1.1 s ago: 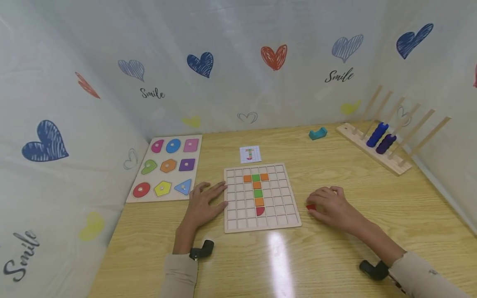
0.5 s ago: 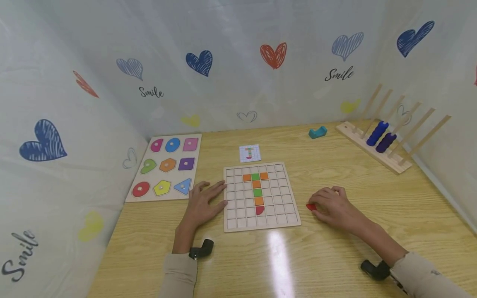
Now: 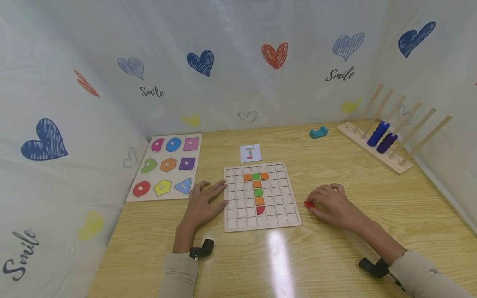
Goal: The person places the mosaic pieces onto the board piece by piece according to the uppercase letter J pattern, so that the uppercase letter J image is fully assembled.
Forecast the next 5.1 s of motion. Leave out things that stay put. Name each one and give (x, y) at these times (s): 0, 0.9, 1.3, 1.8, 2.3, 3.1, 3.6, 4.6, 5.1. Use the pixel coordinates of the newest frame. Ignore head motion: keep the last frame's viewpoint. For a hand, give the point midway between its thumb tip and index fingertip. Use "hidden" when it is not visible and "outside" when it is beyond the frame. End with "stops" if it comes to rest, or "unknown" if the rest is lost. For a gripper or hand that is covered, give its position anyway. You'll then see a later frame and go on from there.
red mosaic piece: (309, 204) (298, 201) (293, 201) (286, 202) (281, 203) (271, 204) (266, 206) (258, 207) (254, 209)
right hand: (308, 208) (297, 205) (293, 205) (286, 206) (280, 208) (270, 210) (265, 210) (256, 212) (250, 213)

